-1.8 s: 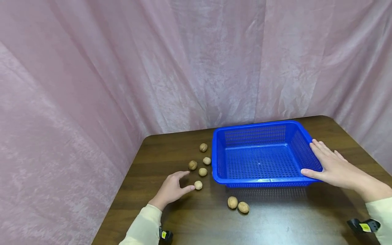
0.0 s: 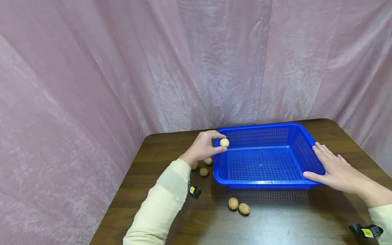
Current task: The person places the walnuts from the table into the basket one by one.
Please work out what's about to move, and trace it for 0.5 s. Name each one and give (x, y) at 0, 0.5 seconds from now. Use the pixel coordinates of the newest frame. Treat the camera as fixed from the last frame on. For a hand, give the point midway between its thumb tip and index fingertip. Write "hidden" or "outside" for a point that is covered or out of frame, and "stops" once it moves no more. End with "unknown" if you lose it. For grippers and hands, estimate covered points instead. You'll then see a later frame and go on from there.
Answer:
small pale walnut: (224, 143) (246, 129)
left hand: (224, 143) (246, 129)

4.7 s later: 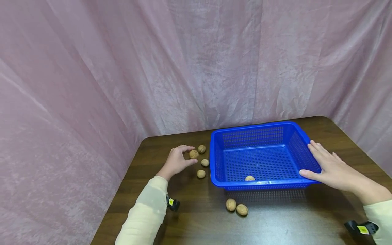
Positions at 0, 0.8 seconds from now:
dark brown walnut: (194, 154) (237, 136)
left hand: (195, 154) (237, 136)

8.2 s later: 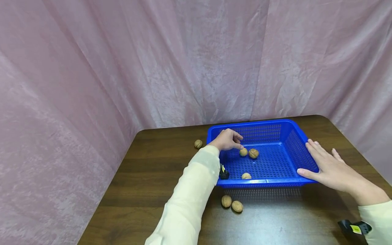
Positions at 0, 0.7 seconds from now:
left hand: (241, 144) (245, 132)

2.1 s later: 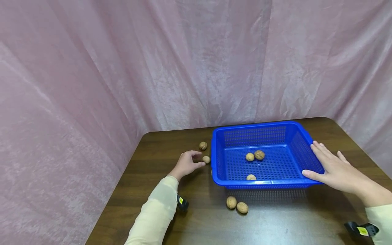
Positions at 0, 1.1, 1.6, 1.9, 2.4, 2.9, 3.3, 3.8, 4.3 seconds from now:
light ridged walnut: (206, 160) (206, 159) (201, 155) (200, 148) (217, 139) (240, 133) (245, 134) (245, 144) (247, 150)
left hand: (202, 158) (207, 158) (203, 154) (201, 148) (218, 139) (240, 134) (245, 133) (245, 144) (245, 141)

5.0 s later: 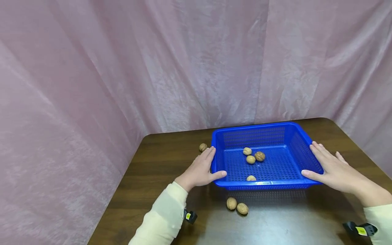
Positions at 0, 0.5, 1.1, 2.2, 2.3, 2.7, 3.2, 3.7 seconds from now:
large wrinkled walnut: hidden hidden hidden (206, 173) (205, 173) (205, 172) (204, 157) (226, 137)

